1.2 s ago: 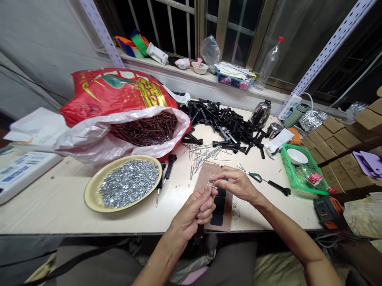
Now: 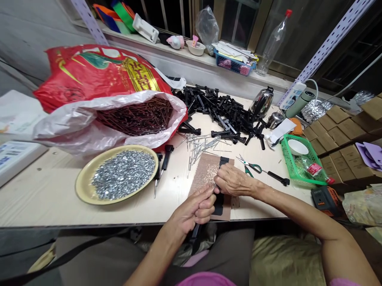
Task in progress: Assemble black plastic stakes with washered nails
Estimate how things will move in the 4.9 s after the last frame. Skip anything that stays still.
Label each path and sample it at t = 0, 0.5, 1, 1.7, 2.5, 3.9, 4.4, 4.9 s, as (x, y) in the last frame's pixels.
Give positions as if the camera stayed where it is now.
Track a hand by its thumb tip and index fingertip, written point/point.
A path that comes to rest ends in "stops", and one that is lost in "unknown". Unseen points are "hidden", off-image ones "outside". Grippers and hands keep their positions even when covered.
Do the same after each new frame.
black plastic stake with nail: (195, 232) (193, 215) (198, 196) (196, 214) (213, 204) (248, 172) (246, 168) (238, 190)
left hand: (218, 186)/(216, 193) (210, 178)/(208, 184) (214, 186)/(211, 188) (216, 187)/(213, 180) (214, 181)/(207, 180) (207, 193)/(205, 177) stops
right hand: (214, 183)/(220, 186) (213, 173)/(205, 171) (226, 176)/(218, 175) (249, 173)/(248, 172) (220, 183)/(211, 182) (232, 180)/(231, 184) (231, 171)/(229, 176) (225, 182)/(224, 186)

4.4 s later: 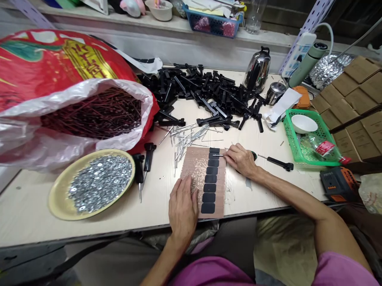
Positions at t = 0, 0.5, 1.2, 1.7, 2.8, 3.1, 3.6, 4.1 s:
black plastic stake with nail: (242, 156) (233, 183) (228, 285) hidden hidden hidden hidden hidden
black plastic stake with nail: (148, 156) (148, 156) (148, 156) (148, 156) (146, 153) (136, 161) (129, 165) (136, 169)
left hand: (197, 191)/(192, 174) (196, 190)/(192, 175) outside outside (113, 164)/(115, 168) (94, 165)/(90, 171) (38, 178)/(59, 178) (49, 185)/(62, 183)
right hand: (223, 162)/(223, 167) (217, 176)/(217, 179) (196, 261)/(202, 267) (142, 258)/(150, 259) (133, 151)/(124, 153) (114, 161)/(108, 162) (108, 172)/(91, 173) (107, 176)/(106, 175)

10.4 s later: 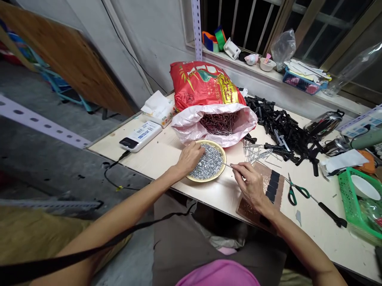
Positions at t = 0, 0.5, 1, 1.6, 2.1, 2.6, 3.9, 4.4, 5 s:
black plastic stake with nail: (244, 175) (232, 167) (233, 170) (236, 174) (246, 179) (249, 185) (286, 211) (291, 203) (287, 213)
left hand: (201, 152)/(202, 155) (210, 153)/(208, 153) (213, 156)/(209, 154) (213, 157)/(209, 156) (219, 164)/(216, 162) (233, 173)/(230, 171) (248, 206)/(260, 191) (247, 206)/(259, 190) (267, 205)/(261, 202)
right hand: (236, 169)/(229, 167) (222, 161)/(219, 160) (220, 161)/(218, 162) (220, 162)/(218, 163) (224, 166)/(225, 168) (234, 174)/(232, 177) (271, 202)/(268, 203) (274, 196)/(270, 199) (268, 205)/(267, 203)

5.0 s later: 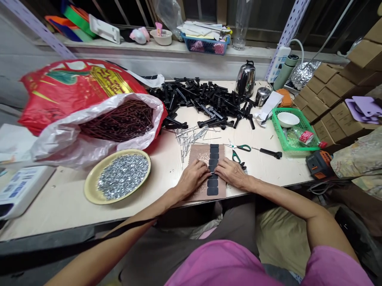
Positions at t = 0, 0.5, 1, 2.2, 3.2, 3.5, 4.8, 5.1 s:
black plastic stake with nail: (234, 169) (239, 170) (239, 150) (223, 158) (210, 160) (213, 158) (216, 160) (210, 160)
left hand: (210, 173)/(209, 173) (215, 170)/(212, 172) (203, 165)/(204, 153) (202, 152)/(204, 155) (193, 158)/(192, 168) (195, 152)/(191, 164) (200, 151)/(193, 164) (199, 156)/(195, 164)
right hand: (214, 172)/(216, 171) (223, 169)/(224, 170) (224, 152)/(227, 155) (215, 155)/(215, 158) (199, 161)/(199, 166) (199, 158)/(200, 164) (201, 156)/(203, 162) (199, 162)/(200, 158)

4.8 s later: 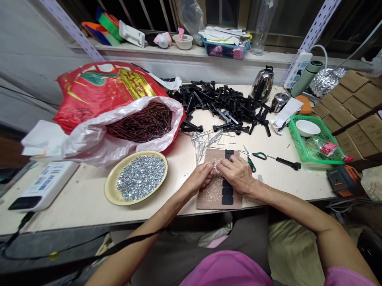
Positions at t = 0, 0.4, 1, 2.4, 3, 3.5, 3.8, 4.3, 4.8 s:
black plastic stake with nail: (233, 169) (226, 169) (235, 165) (240, 167) (247, 167) (252, 157) (253, 161) (249, 167) (252, 244)
right hand: (219, 165)/(219, 170) (216, 170)/(216, 166) (226, 163)/(223, 165) (221, 163)/(221, 166) (229, 163)/(227, 163) (235, 161)/(234, 165) (235, 166)/(233, 170) (234, 167)/(234, 170) (224, 233)/(230, 238)

